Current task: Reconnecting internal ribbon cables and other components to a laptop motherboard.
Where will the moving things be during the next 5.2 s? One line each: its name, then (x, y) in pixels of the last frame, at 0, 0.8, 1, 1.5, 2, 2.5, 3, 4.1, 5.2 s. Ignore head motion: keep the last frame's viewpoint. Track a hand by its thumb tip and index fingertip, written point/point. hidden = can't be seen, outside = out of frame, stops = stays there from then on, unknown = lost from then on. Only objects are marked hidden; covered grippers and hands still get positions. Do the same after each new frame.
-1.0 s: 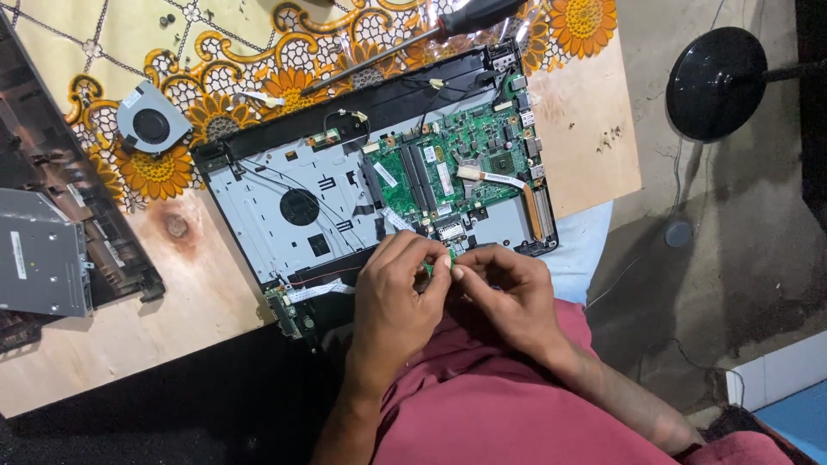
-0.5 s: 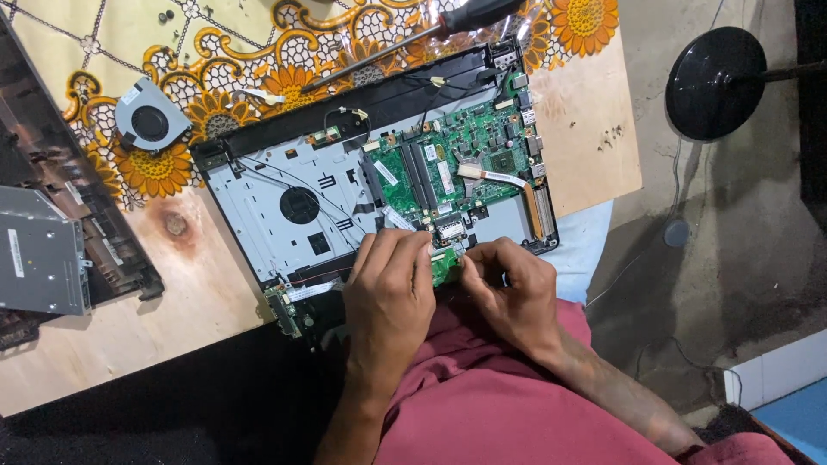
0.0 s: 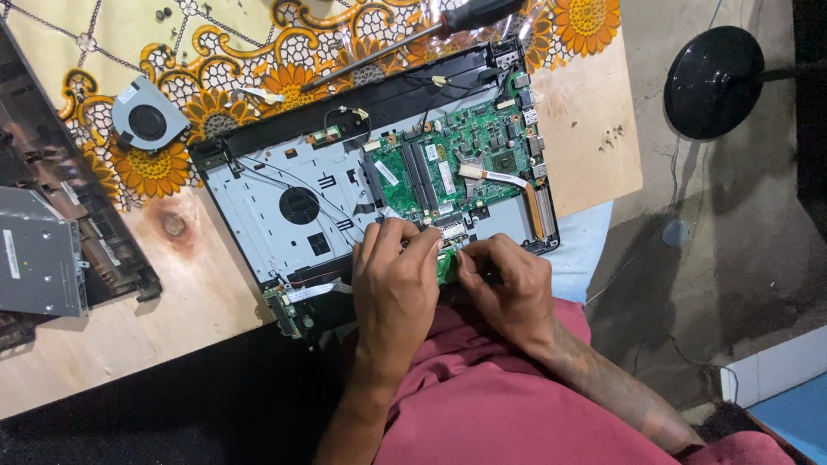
long white ribbon cable: (333, 287) (333, 287) (333, 287) (333, 287) (333, 287) (333, 287) (333, 287) (333, 287) (381, 277)
left hand: (438, 237)/(439, 234) (443, 235)/(442, 226) (443, 233)/(442, 226) (447, 238)/(442, 229) (443, 238)/(440, 229) (441, 241)/(440, 229) (444, 241)/(439, 228) (404, 324)/(396, 319) (385, 277)/(381, 275)
right hand: (460, 254)/(462, 256) (464, 252)/(463, 256) (464, 252)/(463, 256) (461, 252)/(462, 256) (462, 254)/(461, 255) (459, 254)/(460, 255) (455, 262)/(458, 257) (470, 295)/(456, 280) (475, 255)/(468, 249)

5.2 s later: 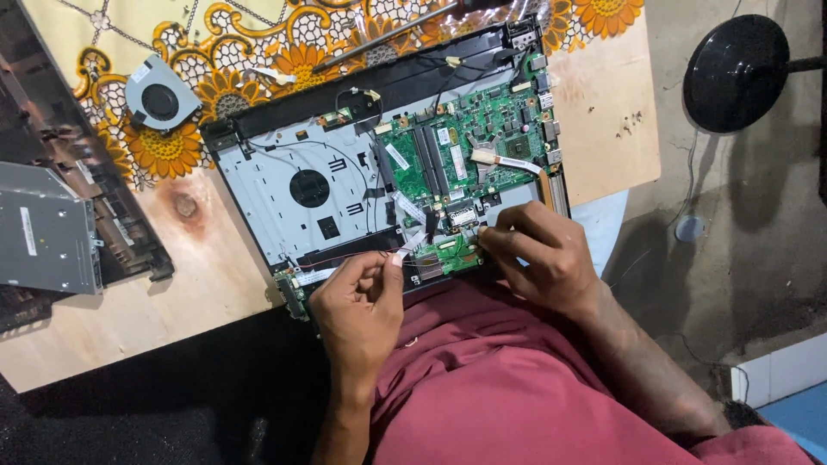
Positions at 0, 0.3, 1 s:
left hand: (396, 261)/(392, 258) (384, 243)/(387, 243) (412, 252)/(403, 245)
right hand: (487, 242)/(480, 235) (478, 233)/(470, 236) (448, 251)/(443, 254)

